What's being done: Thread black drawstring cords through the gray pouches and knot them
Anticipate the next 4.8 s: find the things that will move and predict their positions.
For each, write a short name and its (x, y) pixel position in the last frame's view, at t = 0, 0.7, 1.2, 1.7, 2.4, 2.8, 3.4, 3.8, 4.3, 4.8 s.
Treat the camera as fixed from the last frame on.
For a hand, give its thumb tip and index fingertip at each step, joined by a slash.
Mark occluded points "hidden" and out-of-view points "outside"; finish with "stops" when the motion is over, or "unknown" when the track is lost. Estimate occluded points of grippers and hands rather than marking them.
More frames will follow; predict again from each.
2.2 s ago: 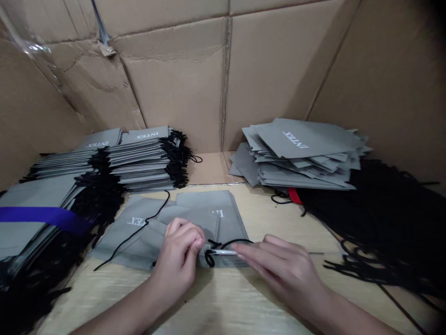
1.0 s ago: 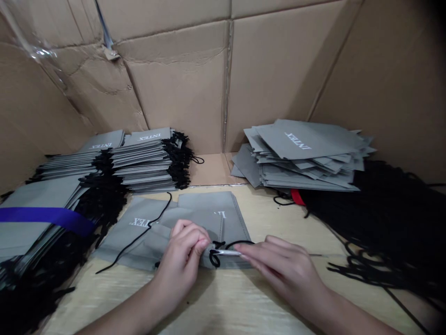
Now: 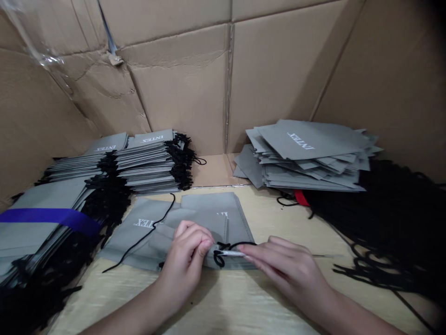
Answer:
black drawstring cord: (220, 252) (222, 252) (217, 258) (218, 257) (217, 259) (220, 258) (223, 249) (230, 255) (229, 252) (226, 251)
thin metal threading tool: (275, 255) (275, 254) (281, 258) (285, 258) (292, 261) (295, 261) (295, 259) (306, 270) (295, 264) (295, 260)
left hand: (210, 238)/(214, 254) (213, 243)/(207, 251) (208, 241)/(212, 255) (210, 239)/(212, 257) (210, 237)/(213, 258) (213, 239)/(216, 257) (209, 249)/(211, 252) (212, 250)/(216, 250) (215, 253)/(219, 251) (209, 245)/(210, 258)
right hand: (253, 255)/(239, 248) (254, 254)/(240, 248) (256, 261)/(239, 252) (258, 260)/(240, 251) (260, 261)/(241, 250) (263, 262)/(242, 251) (256, 259)/(240, 251) (265, 266)/(239, 256) (258, 260)/(235, 254) (249, 252)/(244, 255)

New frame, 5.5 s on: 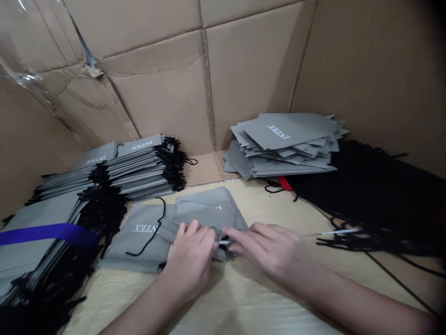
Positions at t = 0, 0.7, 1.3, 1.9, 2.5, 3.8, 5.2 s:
gray INTEX pouch: (192, 228) (176, 225) (190, 234) (194, 229) (203, 233) (209, 229) (216, 231)
black drawstring cord: (227, 242) (234, 230) (233, 233) (236, 222) (241, 228) (243, 219) (256, 227)
thin metal threading tool: (289, 237) (266, 222) (248, 240) (235, 220) (235, 230) hidden hidden
left hand: (213, 241)/(212, 252) (196, 225)/(196, 234) (215, 237)/(215, 246) (175, 223)/(168, 232) (182, 224)/(179, 235) (199, 231)/(195, 237) (196, 234)/(192, 240)
right hand: (239, 243)/(229, 229) (259, 220)/(256, 221) (256, 237)/(242, 244) (258, 220)/(237, 220) (259, 221)/(239, 228) (242, 232)/(241, 238) (244, 224)/(249, 230)

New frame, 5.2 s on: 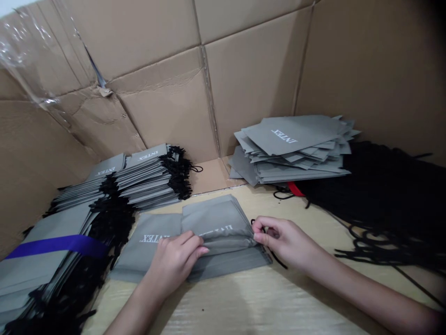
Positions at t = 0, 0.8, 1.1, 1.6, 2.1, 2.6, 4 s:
gray INTEX pouch: (223, 242) (225, 246) (225, 238) (223, 244) (222, 239) (223, 238) (221, 232)
black drawstring cord: (265, 237) (262, 235) (259, 234) (251, 225) (250, 221) (249, 220) (172, 217)
left hand: (202, 245)/(199, 252) (194, 239)/(195, 240) (185, 230)/(187, 225) (188, 233)/(183, 241) (189, 230)/(181, 244) (188, 232)/(182, 243) (183, 222)/(179, 214)
right hand: (252, 235)/(258, 241) (258, 226)/(268, 234) (256, 224)/(266, 231) (251, 228)/(263, 236) (251, 226)/(265, 236) (253, 225)/(266, 235) (257, 223)/(262, 232)

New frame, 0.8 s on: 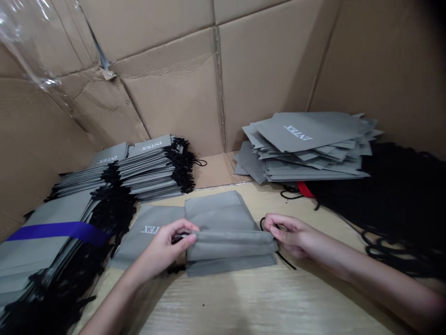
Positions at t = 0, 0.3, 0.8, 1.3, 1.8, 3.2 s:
gray INTEX pouch: (230, 243) (230, 235) (228, 241) (227, 236) (228, 235) (226, 229)
black drawstring cord: (270, 234) (267, 234) (259, 224) (258, 219) (258, 218) (175, 210)
left hand: (197, 234)/(198, 234) (189, 224)/(191, 219) (191, 227)/(186, 235) (193, 225)/(184, 238) (192, 227)/(185, 237) (187, 216)/(183, 208)

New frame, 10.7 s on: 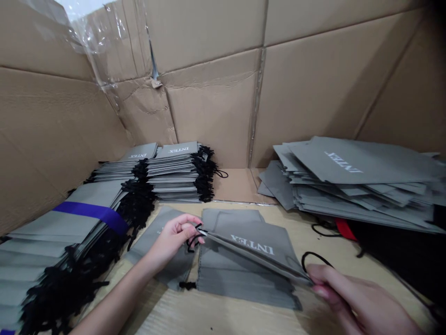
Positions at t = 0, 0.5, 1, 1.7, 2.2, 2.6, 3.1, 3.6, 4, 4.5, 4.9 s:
gray INTEX pouch: (252, 249) (253, 250) (246, 261) (240, 259) (237, 259) (244, 259) (244, 260) (238, 268) (227, 258) (211, 241) (204, 234)
black drawstring cord: (195, 237) (177, 219) (159, 293) (294, 248) (290, 252) (295, 246) (294, 244) (288, 252) (284, 259) (260, 232) (255, 238)
thin metal threading tool: (205, 234) (205, 234) (242, 241) (310, 253) (312, 246) (316, 245) (315, 246) (313, 249) (311, 243) (335, 231) (362, 223)
left hand: (201, 225)/(201, 226) (149, 197)/(150, 198) (215, 254)/(211, 268) (210, 250)/(185, 257) (211, 249)/(183, 253) (215, 257)/(197, 263) (208, 257)/(199, 264) (202, 268)/(188, 277) (194, 258)/(184, 264) (182, 240)/(172, 246) (175, 237)/(166, 246)
right hand: (319, 285)/(309, 285) (308, 269)/(304, 273) (297, 274)/(297, 279) (337, 251)/(304, 239) (357, 243)/(333, 244) (353, 240)/(338, 244) (346, 240)/(337, 250) (363, 248)/(348, 256) (376, 239)/(365, 247) (439, 245)/(409, 242) outside

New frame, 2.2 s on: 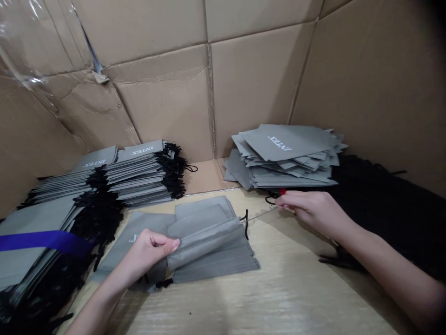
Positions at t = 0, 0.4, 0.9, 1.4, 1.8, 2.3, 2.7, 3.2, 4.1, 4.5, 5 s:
gray INTEX pouch: (206, 242) (212, 240) (213, 241) (208, 250) (198, 244) (184, 234) (177, 229) (191, 225) (195, 223) (197, 225) (199, 227)
black drawstring cord: (246, 223) (249, 217) (249, 216) (245, 224) (243, 231) (225, 213) (222, 219) (249, 219) (245, 228) (246, 233) (246, 243)
thin metal threading tool: (263, 214) (266, 212) (265, 214) (265, 217) (265, 212) (279, 198) (295, 188) (248, 213) stops
left hand: (181, 241)/(155, 253) (186, 246)/(171, 258) (180, 249)/(173, 258) (174, 261)/(162, 273) (166, 254)/(158, 263) (153, 240)/(145, 250) (146, 240)/(137, 252) (167, 255)/(160, 263) (157, 253)/(158, 259) unknown
right hand: (291, 203)/(277, 208) (288, 202)/(280, 207) (283, 203)/(279, 212) (295, 206)/(287, 214) (303, 197)/(297, 205) (335, 192)/(320, 194) (360, 187)/(339, 188) (271, 208)/(260, 193) (258, 221)/(256, 225) (260, 230)/(259, 233) (255, 242)/(255, 239)

